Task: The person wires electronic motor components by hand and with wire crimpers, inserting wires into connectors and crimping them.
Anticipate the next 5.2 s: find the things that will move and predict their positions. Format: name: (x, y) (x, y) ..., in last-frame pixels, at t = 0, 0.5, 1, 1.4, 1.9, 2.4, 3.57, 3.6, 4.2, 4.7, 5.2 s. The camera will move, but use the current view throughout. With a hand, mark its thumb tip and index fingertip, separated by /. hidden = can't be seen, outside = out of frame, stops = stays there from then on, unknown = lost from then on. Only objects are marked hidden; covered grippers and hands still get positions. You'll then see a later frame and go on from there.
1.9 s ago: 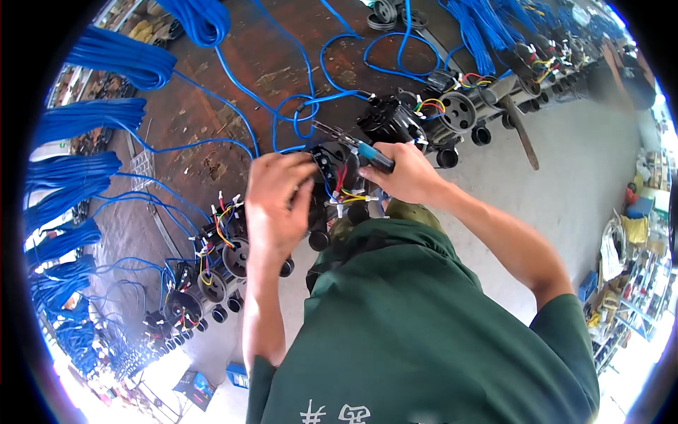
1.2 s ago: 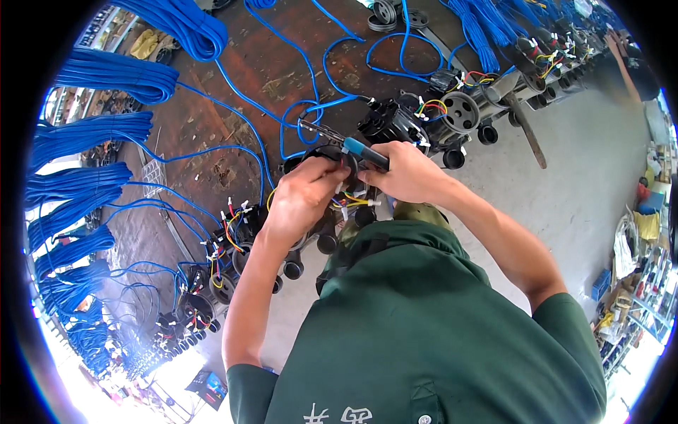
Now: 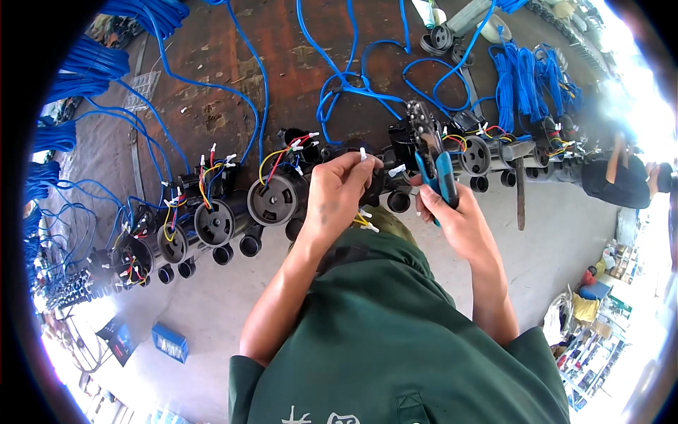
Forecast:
blue-handled wire crimpers: (432, 157) (396, 128) (415, 120) (397, 124) (400, 106) (378, 156) (374, 164) (374, 164) (392, 178) (482, 131) (463, 145)
black motor cap with colored wires: (366, 172) (369, 170) (376, 171) (364, 161) (358, 157) (353, 163) (344, 167) (345, 167) (355, 161) (343, 137) (350, 149)
left hand: (369, 160)/(378, 172) (358, 156)/(368, 170) (379, 164)/(377, 177) (383, 171)/(380, 176) (387, 165)/(390, 168) (380, 172)/(384, 177) (375, 174)/(379, 176) (375, 175)/(380, 177) (381, 186)/(385, 180) (320, 107)/(320, 109) (333, 146)/(325, 141)
right hand: (420, 187)/(411, 190) (393, 170)/(397, 161) (401, 163)/(407, 153) (392, 160)/(398, 148) (391, 156)/(396, 145) (414, 188)/(415, 151) (415, 191)/(409, 159) (415, 189)/(409, 160) (409, 200)/(413, 174) (470, 154)/(466, 146) (464, 174)/(460, 156)

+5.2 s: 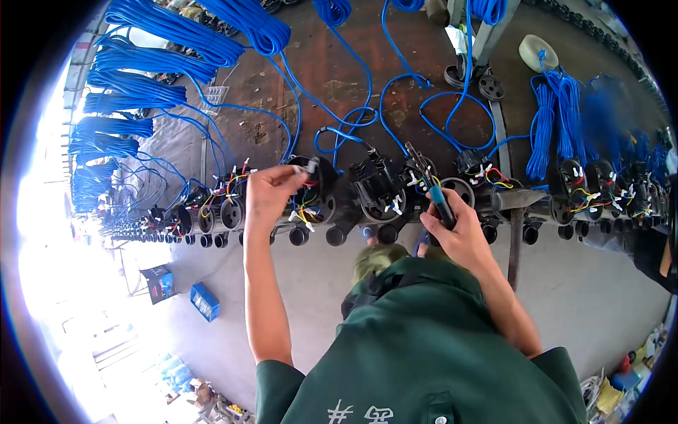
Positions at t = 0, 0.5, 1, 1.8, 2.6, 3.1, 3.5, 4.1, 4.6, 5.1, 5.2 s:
blue-handled wire crimpers: (432, 187) (422, 189) (364, 199) (344, 199) (331, 192) (315, 191) (317, 148) (319, 142) (343, 179) (349, 164) (389, 159)
left hand: (303, 176)/(302, 172) (279, 209)/(283, 205) (318, 237)/(326, 238) (310, 217)/(306, 209) (309, 197)/(310, 206) (302, 194)/(308, 195) (323, 211)/(312, 196) (332, 205)/(325, 196) (333, 207)/(327, 200) (307, 197)/(311, 192) (300, 194)/(303, 190)
right hand: (423, 217)/(431, 198) (405, 216)/(412, 200) (345, 234)/(354, 230) (333, 226)/(340, 216) (328, 220)/(331, 213) (318, 212)/(318, 188) (317, 194)/(324, 183) (317, 187)/(327, 176) (353, 197)/(344, 169) (363, 193)/(360, 161) (387, 184)/(396, 160)

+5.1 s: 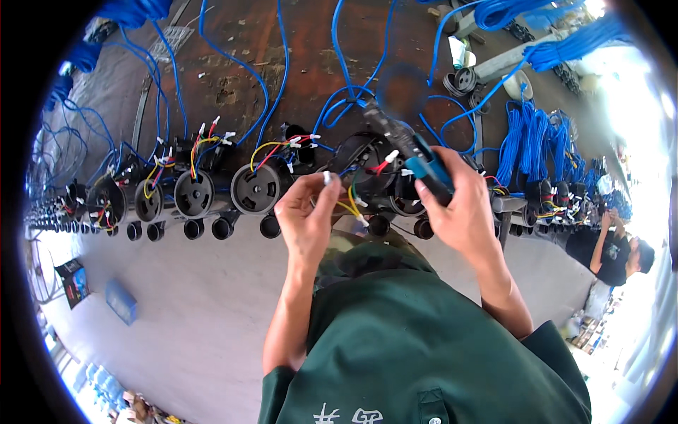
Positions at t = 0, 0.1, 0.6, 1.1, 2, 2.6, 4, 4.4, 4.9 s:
blue-handled wire crimpers: (412, 152) (451, 157) (463, 171) (460, 172) (436, 142) (456, 152) (461, 159) (462, 180) (472, 179)
black motor cap with colored wires: (366, 164) (359, 164) (346, 150) stops
black motor cap with colored wires: (407, 185) (407, 185) (407, 185) (406, 144) (397, 143) (416, 152) (420, 154) (429, 178) (438, 186)
left hand: (331, 180)/(332, 174) (319, 175)/(319, 170) (396, 207)/(394, 182) (408, 160)/(407, 115) (376, 141)/(386, 111) (393, 174)/(404, 143) (403, 179)/(396, 174) (421, 178)/(417, 171) (423, 187)/(425, 182)
right hand: (423, 186)/(429, 153) (445, 181)/(456, 159) (455, 199)/(461, 187) (450, 204)/(451, 197) (422, 174)/(426, 171) (427, 177)/(430, 170) (434, 189)/(442, 179) (436, 215)/(443, 202) (461, 208)/(460, 197)

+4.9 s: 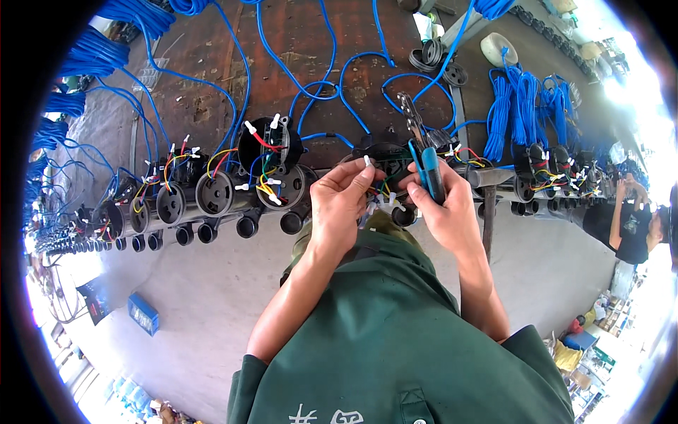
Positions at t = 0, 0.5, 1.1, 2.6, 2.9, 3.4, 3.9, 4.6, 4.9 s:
blue-handled wire crimpers: (423, 151) (424, 138) (403, 148) (442, 136) (448, 129) (458, 127) (454, 123) (458, 145) (441, 169)
black motor cap with colored wires: (386, 164) (385, 159) (375, 157) (378, 145) stops
left hand: (367, 168)/(371, 162) (376, 161)/(376, 157) (355, 155)/(362, 153) (353, 156)/(355, 154) (344, 167)/(344, 160) (356, 174)/(363, 160) (397, 180)/(399, 157) (400, 176)/(401, 167) (405, 176)/(404, 166)
right hand: (413, 185)/(412, 173) (411, 172)/(413, 158) (396, 187)/(401, 164) (407, 163)/(422, 156) (416, 162)/(426, 155) (423, 165)/(429, 159) (422, 161)/(427, 155) (439, 167)/(443, 156) (434, 197)/(442, 169)

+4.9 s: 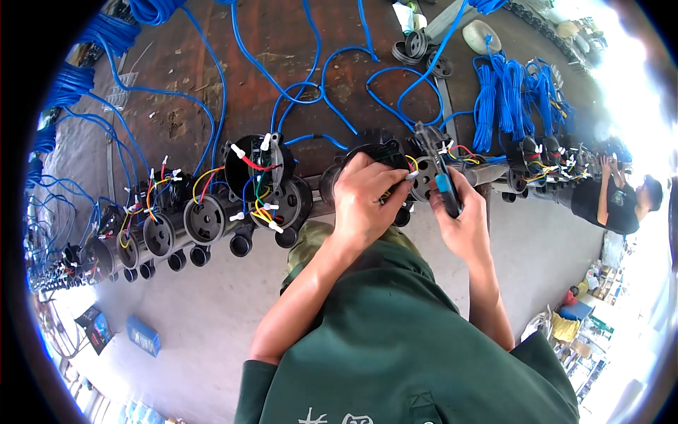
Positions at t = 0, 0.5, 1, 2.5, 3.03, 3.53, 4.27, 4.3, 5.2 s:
blue-handled wire crimpers: (439, 171) (395, 177) (393, 175) (387, 165) (450, 139) (445, 133) (392, 173) (392, 173) (405, 162)
black motor cap with colored wires: (376, 154) (392, 151) (394, 151) (392, 153) (377, 152) (378, 152) (382, 153) (382, 153) (387, 159)
left hand: (405, 183)/(403, 174) (394, 186)/(400, 173) (394, 186)/(395, 172) (399, 181)/(403, 168) (401, 179)/(401, 169) (400, 182)/(401, 170) (396, 183)/(396, 172) (396, 183)/(396, 172) (365, 182)/(374, 168)
right hand: (434, 200)/(440, 171) (419, 217)/(431, 169) (415, 213)/(430, 169) (398, 196)/(402, 181) (419, 170)/(420, 171) (412, 167)/(415, 165) (412, 210)/(429, 174) (411, 209)/(428, 174) (410, 193)/(420, 185)

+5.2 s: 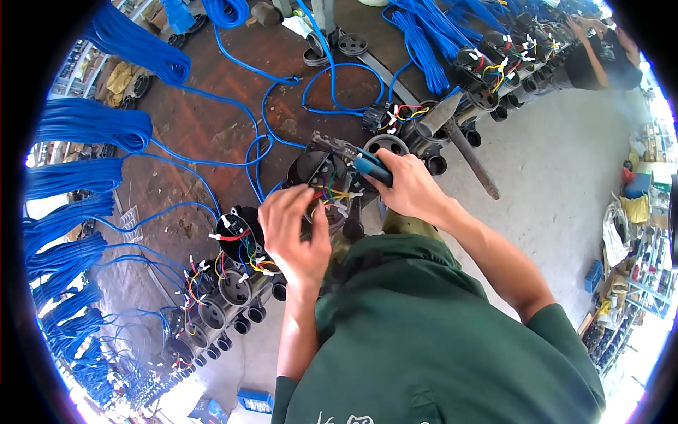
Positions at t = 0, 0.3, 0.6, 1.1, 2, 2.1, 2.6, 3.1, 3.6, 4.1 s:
blue-handled wire crimpers: (355, 158) (355, 165) (366, 156) (362, 142) (323, 150) (324, 146) (332, 133) (342, 119) (377, 121) (368, 154)
black motor cap with colored wires: (319, 176) (316, 176) (318, 174) (319, 179) (325, 183) (326, 179) (331, 172) (335, 170) (331, 171) (319, 173)
left hand: (314, 205)/(310, 191) (332, 216)/(334, 203) (332, 209)/(335, 195) (312, 197)/(316, 193) (342, 199)/(337, 196) (345, 197)/(339, 194) (348, 197)/(347, 190) (345, 194)/(345, 188) (322, 188)/(326, 182) (316, 210)/(313, 195)
right hand: (377, 181)/(381, 169) (369, 182)/(372, 174) (367, 184)/(369, 178) (364, 178)/(361, 153) (338, 186)/(343, 170) (340, 184)/(346, 170) (341, 177)/(345, 164) (354, 163)/(354, 155) (382, 157)/(377, 139) (371, 190)/(374, 181)

